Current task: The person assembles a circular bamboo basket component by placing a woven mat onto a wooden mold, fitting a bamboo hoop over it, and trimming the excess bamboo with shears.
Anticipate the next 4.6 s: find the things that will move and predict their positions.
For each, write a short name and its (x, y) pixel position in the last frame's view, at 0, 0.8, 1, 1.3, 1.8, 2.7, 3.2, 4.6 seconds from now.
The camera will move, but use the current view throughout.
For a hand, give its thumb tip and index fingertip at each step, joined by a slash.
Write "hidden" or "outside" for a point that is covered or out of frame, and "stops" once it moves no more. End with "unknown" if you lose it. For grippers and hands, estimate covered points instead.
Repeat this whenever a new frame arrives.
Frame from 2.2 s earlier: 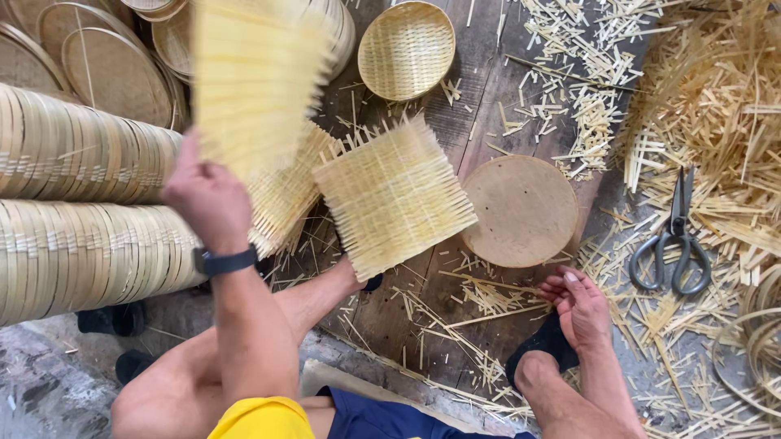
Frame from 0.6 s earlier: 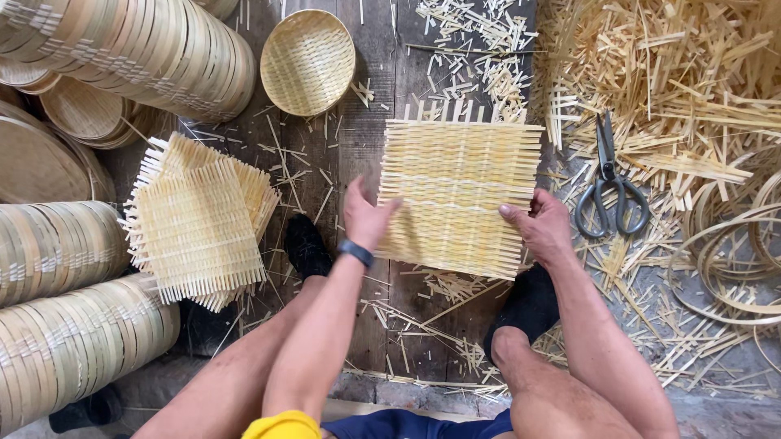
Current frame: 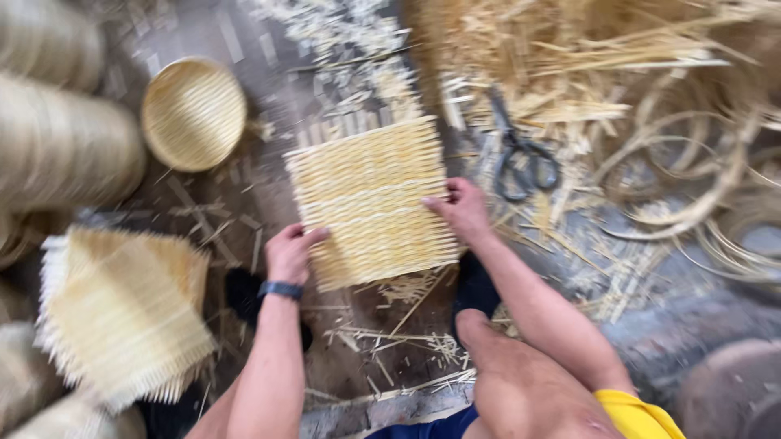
thin bamboo hoop: hidden (670, 160) (692, 176) (505, 316) (400, 348) (375, 250) (377, 258) (381, 204)
left hand: (324, 233)/(315, 223) (270, 210)/(242, 200) (368, 213)/(354, 193) (427, 293)/(435, 283) (246, 248)/(305, 296) (272, 206)/(289, 232) (290, 215)/(283, 248) (327, 217)/(318, 208)
right hand: (430, 200)/(440, 188) (629, 247)/(628, 242) (649, 230)/(645, 225) (476, 282)/(489, 255) (309, 309)/(312, 298) (449, 181)/(431, 207) (432, 191)/(465, 219) (435, 189)/(440, 178)

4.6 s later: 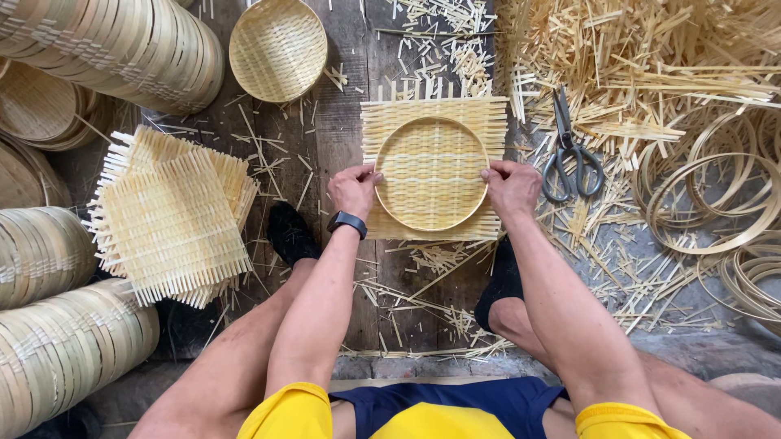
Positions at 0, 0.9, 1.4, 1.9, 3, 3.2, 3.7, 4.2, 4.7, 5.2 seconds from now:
woven bamboo mat: (433, 167) (433, 167) (433, 167) (431, 156) (435, 156) (433, 164) (427, 169) (431, 172) (434, 170) (444, 180)
round wooden mold: hidden hidden hidden hidden hidden hidden hidden hidden (431, 169) (440, 183)
thin bamboo hoop: (431, 173) (432, 174) (429, 174) (431, 171) (432, 171) (433, 172) (427, 174) (430, 176) (430, 175) (439, 187)
dark metal shears: (567, 148) (567, 148) (567, 148) (567, 148) (567, 148) (567, 148) (567, 148) (567, 148) (567, 148) (548, 173)
left hand: (377, 175)/(370, 164) (378, 179)/(371, 173) (377, 174)/(371, 167) (385, 162)/(377, 146) (433, 116)/(431, 116) (431, 114)/(424, 126) (429, 115)/(422, 128) (434, 131)/(423, 126) (408, 208)/(423, 199) (461, 204)/(426, 146)
right hand: (486, 170)/(492, 161) (485, 167)/(492, 159) (481, 171)/(487, 164) (413, 227)/(415, 160) (420, 177)/(426, 149) (445, 120)/(445, 114) (453, 115)/(457, 146) (497, 112)/(487, 125) (588, 180)/(600, 190) (545, 213)/(561, 200)

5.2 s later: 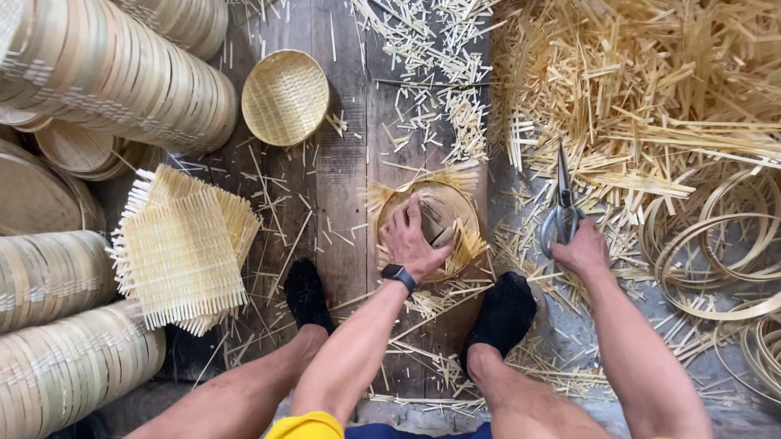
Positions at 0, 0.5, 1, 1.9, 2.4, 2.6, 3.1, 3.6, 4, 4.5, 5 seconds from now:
dark metal shears: (564, 205) (549, 234) (520, 245) (516, 216) (507, 212) (511, 214) (505, 213) (500, 212) (501, 209) (507, 218) (495, 212)
woven bamboo offcut strip: hidden hidden hidden hidden hidden hidden (475, 192) (475, 192) (483, 192) (521, 213) (536, 208)
left hand: (452, 245)/(413, 188) (446, 270)/(422, 195) (444, 251)/(404, 193) (459, 243)/(434, 190) (449, 260)/(458, 210) (446, 261)/(453, 208) (440, 257)/(429, 194) (453, 251)/(410, 193) (447, 254)/(423, 194) (427, 267)/(447, 208) (458, 258)/(447, 206)
right hand: (560, 248)/(580, 234) (513, 254)/(515, 260) (501, 256)/(529, 258) (527, 224)/(546, 219) (516, 223)/(541, 214) (528, 220)/(541, 216) (522, 216)/(540, 213) (523, 227)/(536, 222) (524, 219)/(536, 214) (523, 225)/(538, 217) (511, 220)/(535, 211)

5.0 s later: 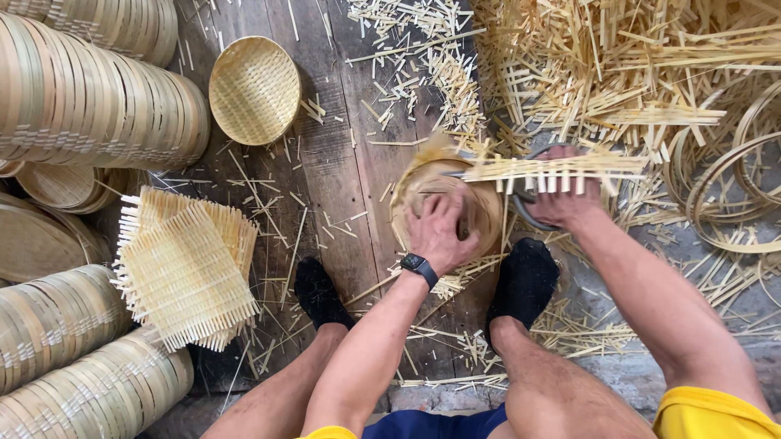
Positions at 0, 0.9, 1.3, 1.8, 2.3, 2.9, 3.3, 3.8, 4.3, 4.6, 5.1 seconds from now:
woven bamboo mat: (447, 212) (449, 223) (440, 222) (443, 220) (456, 223) (452, 220) (449, 224) (450, 205) (441, 194) (472, 181) (415, 198)
round wooden mold: (448, 213) (451, 223) (440, 222) (444, 220) (454, 223) (451, 220) (447, 224) (448, 205) (444, 197) (480, 196) (515, 220)
thin bamboo hoop: (447, 213) (449, 223) (440, 222) (443, 220) (456, 223) (452, 220) (449, 224) (450, 205) (441, 194) (472, 181) (415, 198)
dark metal shears: (510, 179) (494, 180) (513, 185) (566, 146) (592, 141) stops
woven bamboo offcut strip: (555, 168) (544, 135) (532, 134) (527, 98) (553, 79) stops
left hand: (478, 235)/(458, 183) (470, 253)/(475, 241) (472, 244)/(439, 196) (456, 246)/(441, 189) (459, 170)/(445, 166) (395, 197)/(389, 194) (402, 217)/(396, 213) (421, 240)/(427, 238) (414, 234)/(412, 222) (447, 212)/(440, 185) (362, 170)/(365, 197)
right hand: (529, 184)/(553, 170) (530, 192)/(541, 168) (525, 195)/(552, 175) (572, 177)/(599, 167) (497, 207)/(503, 204) (550, 178)/(567, 179) (525, 193)/(533, 188) (495, 227)/(494, 235) (497, 217)/(515, 204) (456, 224)/(506, 171) (549, 238)/(529, 199)

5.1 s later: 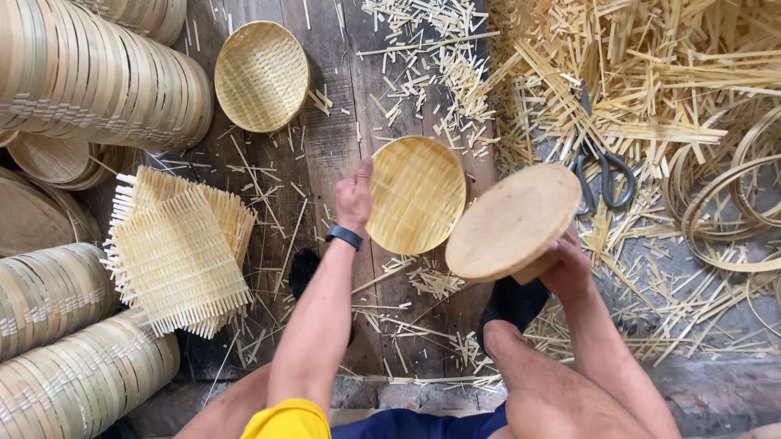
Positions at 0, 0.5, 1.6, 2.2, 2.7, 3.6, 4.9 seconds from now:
square woven bamboo mat: (181, 260) (181, 260) (181, 260) (181, 260) (147, 278) (440, 196) (443, 181)
woven bamboo mat: (414, 195) (401, 190) (248, 70) (261, 69) stops
round wooden mold: (512, 223) (491, 264) (512, 253) (438, 202) (439, 200) hidden hidden
thin bamboo hoop: (414, 195) (401, 190) (248, 70) (261, 69) stops
thin bamboo hoop: (742, 212) (742, 212) (742, 212) (742, 212) (742, 212) (742, 212) outside
left hand: (365, 162)/(365, 191) (442, 241)/(436, 207) (288, 125)/(280, 108) (348, 208)/(333, 192) (202, 284)/(159, 269) (381, 214)/(367, 201) (433, 258)/(454, 197)
right hand: (547, 242)/(528, 203) (524, 284)/(514, 246) (550, 258)/(529, 237) (477, 210)/(473, 209) (497, 227)/(489, 229) (495, 207)/(497, 201) (714, 212)/(734, 209)

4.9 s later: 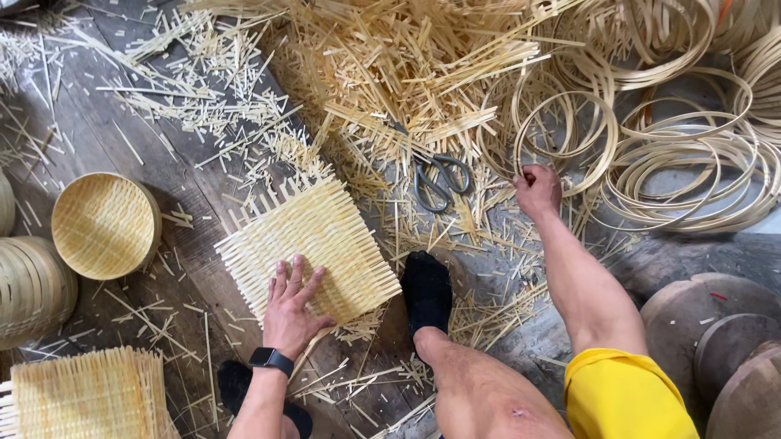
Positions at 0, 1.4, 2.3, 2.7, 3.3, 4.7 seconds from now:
thin bamboo hoop: (565, 144) (282, 437) (241, 353) (224, 331) (295, 283) (298, 271)
left hand: (335, 324)/(324, 264) (204, 290)/(253, 310) (172, 308)/(208, 307) (171, 299)/(194, 312) (266, 286)/(257, 280) (268, 279)/(264, 278)
right hand: (517, 178)/(526, 170) (278, 295)/(281, 276) (340, 223)/(328, 246) (343, 247)/(343, 276) (355, 230)/(358, 222) (358, 224)/(363, 214)

